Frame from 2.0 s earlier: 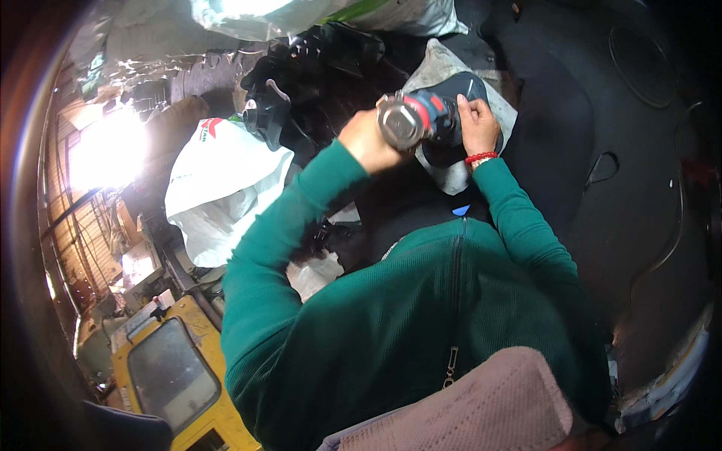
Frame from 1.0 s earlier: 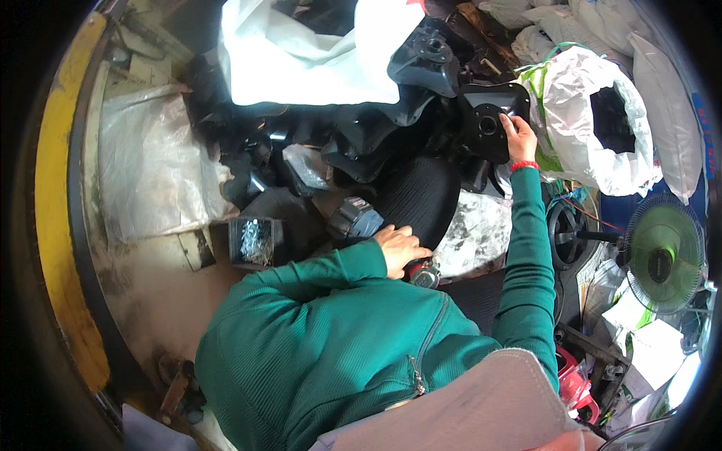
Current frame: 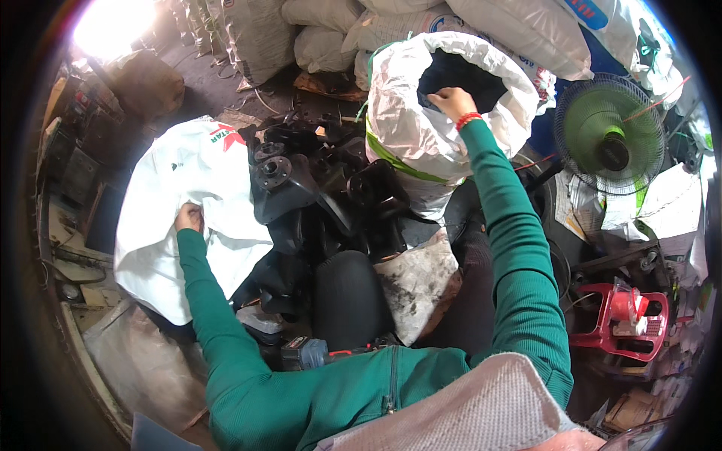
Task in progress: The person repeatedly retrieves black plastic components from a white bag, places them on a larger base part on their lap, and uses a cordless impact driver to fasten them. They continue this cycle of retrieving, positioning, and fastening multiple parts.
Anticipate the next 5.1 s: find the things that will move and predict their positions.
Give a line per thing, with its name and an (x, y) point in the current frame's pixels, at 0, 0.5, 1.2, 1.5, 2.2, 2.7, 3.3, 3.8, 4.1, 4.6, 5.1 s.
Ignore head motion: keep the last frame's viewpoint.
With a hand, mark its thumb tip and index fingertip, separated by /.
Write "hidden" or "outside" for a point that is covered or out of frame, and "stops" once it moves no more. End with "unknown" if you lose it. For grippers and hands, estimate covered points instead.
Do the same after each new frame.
blue and red cordless driver: (336, 353) (336, 353) (336, 353) (336, 353) (336, 353) (336, 353) (336, 353) (364, 350) (365, 315) (383, 327) (382, 331)
black plastic disc with holes: hidden (492, 96) (556, 240) (566, 291) (498, 274) (442, 287) (435, 286) (438, 291) stops
white plastic bag with red logo: (192, 214) (222, 216) (231, 211) (226, 210) (221, 220) stops
small metal screws: hidden hidden hidden hidden hidden hidden hidden (456, 315) (452, 319) (444, 322) (442, 322)
left hand: (186, 203)/(192, 200) (237, 197)/(230, 195) (231, 173)/(217, 178) (215, 178)/(210, 184) (429, 264)/(420, 263) (434, 276)/(430, 270) (426, 287)/(417, 273) (368, 362)/(383, 335) (382, 353)/(385, 322) (403, 358)/(411, 322) (398, 355)/(414, 325)
right hand: (428, 95)/(438, 96) (505, 123)/(501, 108) (582, 304)/(577, 303) (573, 304)/(568, 300) (510, 285)/(512, 283) (452, 302)/(450, 291) (446, 283)/(445, 280) (464, 308)/(461, 290) (457, 306)/(453, 290) (451, 308)/(450, 295) (448, 307)/(444, 295)

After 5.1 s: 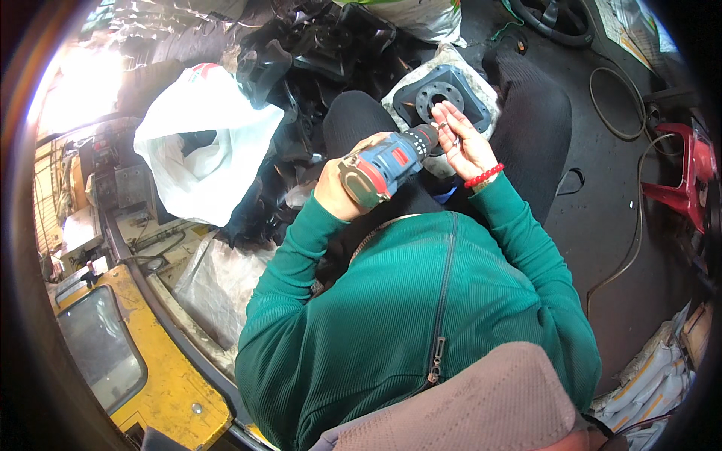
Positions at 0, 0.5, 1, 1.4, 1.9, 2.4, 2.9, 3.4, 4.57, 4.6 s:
blue and red cordless driver: (384, 166) (360, 128) (369, 114) (359, 96) (358, 96) (376, 91) (385, 110) (378, 117) (380, 136) (380, 136)
small metal screws: (453, 138) (478, 136) hidden hidden hidden hidden hidden (472, 116) (461, 126) (460, 126)
left hand: (387, 184)/(388, 141) (374, 152)/(365, 123) (381, 139)/(370, 109) (370, 122)/(365, 94) (372, 120)/(370, 88) (379, 117)/(383, 86) (389, 120)/(384, 97) (394, 149)/(386, 106) (397, 162)/(400, 130) (396, 162)/(399, 130)
right hand: (452, 116)/(445, 105) (481, 114)/(477, 114) (452, 97)/(453, 102) (443, 93)/(443, 99) (438, 96)/(439, 104) (441, 95)/(447, 101) (443, 99)/(450, 103) (473, 99)/(468, 93) (467, 111)/(452, 107) (467, 111)/(453, 106)

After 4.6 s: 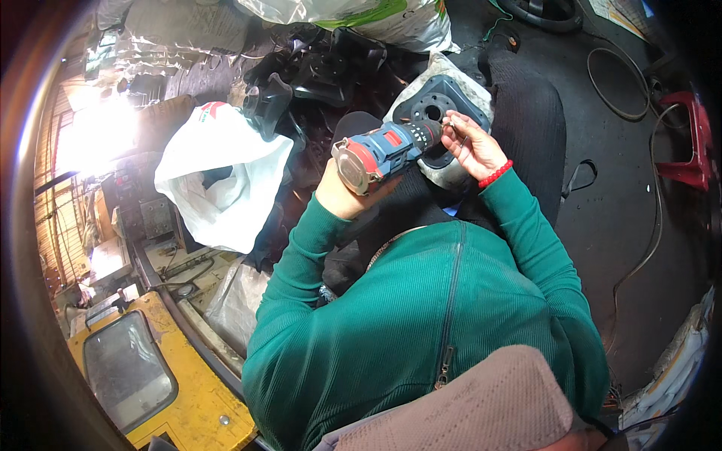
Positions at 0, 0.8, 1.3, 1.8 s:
blue and red cordless driver: (380, 153) (377, 153) (388, 153) (407, 117)
small metal screws: (457, 133) (452, 140) (445, 143) hidden
left hand: (393, 179)/(391, 148) (389, 180)/(387, 149) (395, 176)/(394, 143) (406, 141)/(404, 120)
right hand: (461, 117)/(447, 114) (453, 122)/(443, 127) (449, 128)/(438, 129) (447, 128)/(449, 132)

